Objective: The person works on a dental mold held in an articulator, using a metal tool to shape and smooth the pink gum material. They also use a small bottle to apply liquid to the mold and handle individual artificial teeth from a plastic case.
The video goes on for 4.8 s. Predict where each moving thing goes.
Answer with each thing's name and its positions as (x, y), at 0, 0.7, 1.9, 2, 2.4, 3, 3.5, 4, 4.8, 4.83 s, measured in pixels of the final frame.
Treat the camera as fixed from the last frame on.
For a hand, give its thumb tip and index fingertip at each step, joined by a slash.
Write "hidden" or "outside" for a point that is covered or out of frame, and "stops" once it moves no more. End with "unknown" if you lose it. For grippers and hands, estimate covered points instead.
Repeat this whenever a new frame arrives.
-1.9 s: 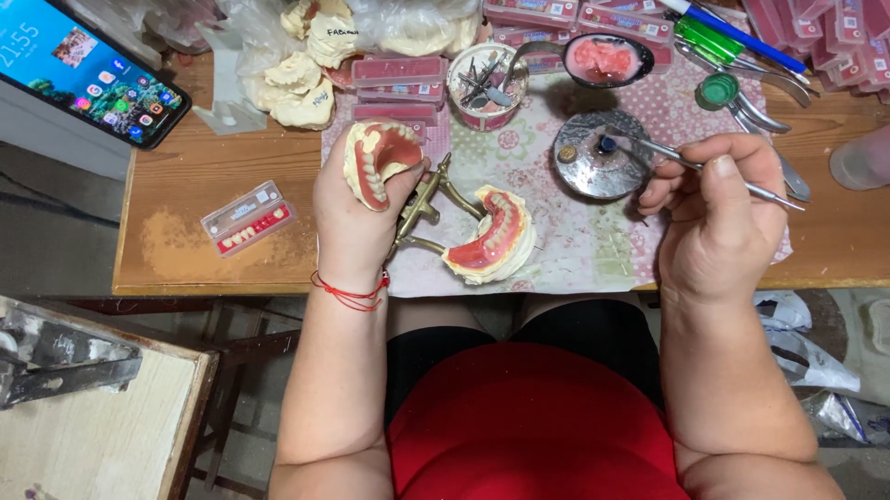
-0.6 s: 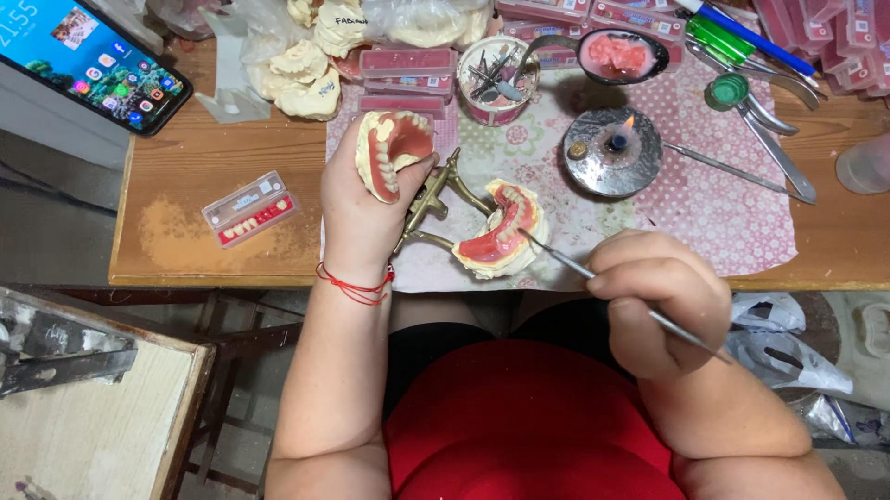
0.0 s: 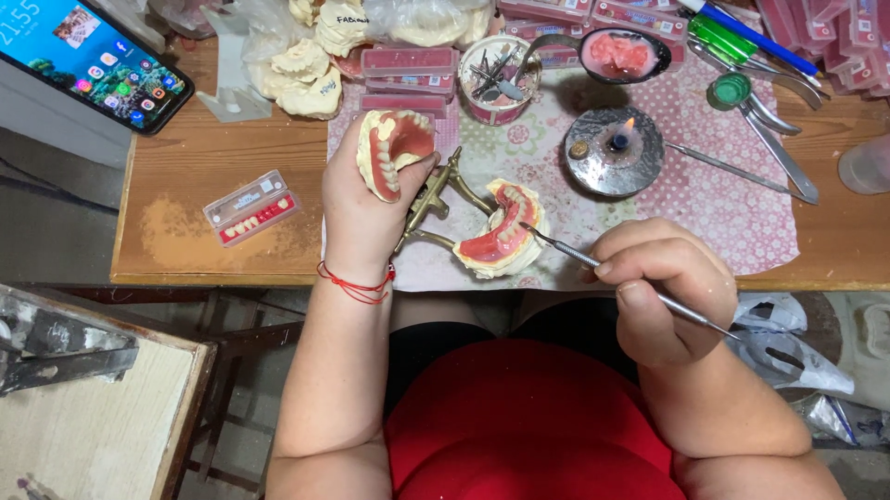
brass articulator with upper and lower dental molds: (444, 196) (443, 195) (417, 186) (413, 186) (415, 193) (416, 190) (416, 193) (415, 185) (417, 192) (417, 192)
double-ended metal wax carving tool: (633, 283) (656, 250) (709, 207) (708, 218) (706, 200) (687, 239) (747, 137) (565, 300) (645, 241) (639, 258)
left hand: (432, 158)/(410, 126) (433, 158)/(411, 125) (385, 153)/(366, 100) (377, 154)/(365, 101) (396, 143)/(370, 107) (413, 189)/(350, 121) (396, 240)/(326, 174) (480, 266)/(478, 239) (427, 269)/(368, 258) (444, 277)/(408, 272)
right hand: (628, 280)/(604, 274) (669, 245)/(651, 240) (725, 197)/(690, 197) (717, 201)/(682, 204) (708, 190)/(679, 183) (677, 221)/(667, 216) (741, 126)/(738, 116) (537, 294)/(567, 305) (611, 229)/(642, 232) (600, 241)/(631, 246)

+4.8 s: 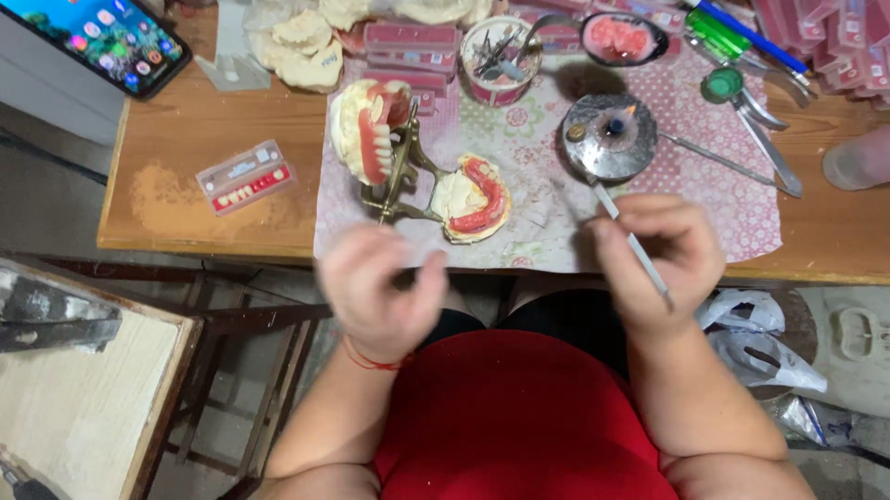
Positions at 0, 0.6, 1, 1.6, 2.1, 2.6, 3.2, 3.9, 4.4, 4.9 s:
double-ended metal wax carving tool: (629, 239) (535, 286) (533, 285) (528, 283) (531, 283) (533, 244) (581, 190) (476, 192) (468, 177) (457, 181)
left hand: (438, 252)/(403, 243) (469, 222)/(480, 204) (469, 222)/(482, 204) (471, 221)/(484, 205) (468, 221)/(481, 205) (465, 225)/(479, 204) (462, 225)/(458, 208) (456, 229)/(445, 225) stops
right hand: (591, 222)/(622, 228) (513, 268)/(534, 287) (520, 268)/(532, 282) (513, 269)/(523, 286) (511, 267)/(518, 272) (506, 244)/(529, 258) (518, 180)/(526, 175) (477, 209)/(481, 213) (485, 217)/(478, 201) (477, 217)/(469, 194)

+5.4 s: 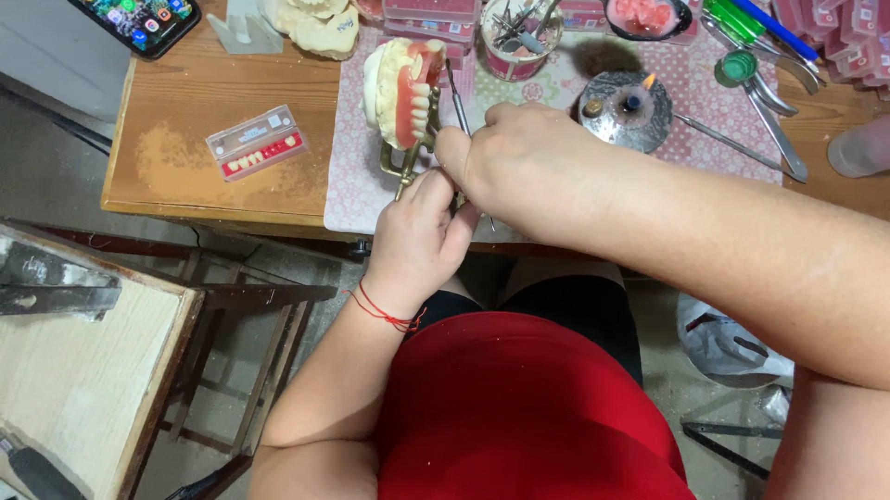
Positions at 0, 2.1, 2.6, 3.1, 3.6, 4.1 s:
brass articulator with upper and lower dental molds: (417, 128) (437, 139) (434, 141) (436, 136) (431, 128) (430, 121)
double-ended metal wax carving tool: (469, 142) outside (780, 12) (767, 99) (702, 136) (659, 170)
left hand: (472, 206)/(458, 194) (474, 213)/(473, 199) (471, 216)/(472, 197) (429, 238)/(427, 222) (420, 151)/(377, 92) (413, 150)/(347, 87)
right hand: (493, 179)/(480, 166) outside outside (757, 161)/(748, 157) (710, 151)/(712, 130) (590, 156)/(589, 149)

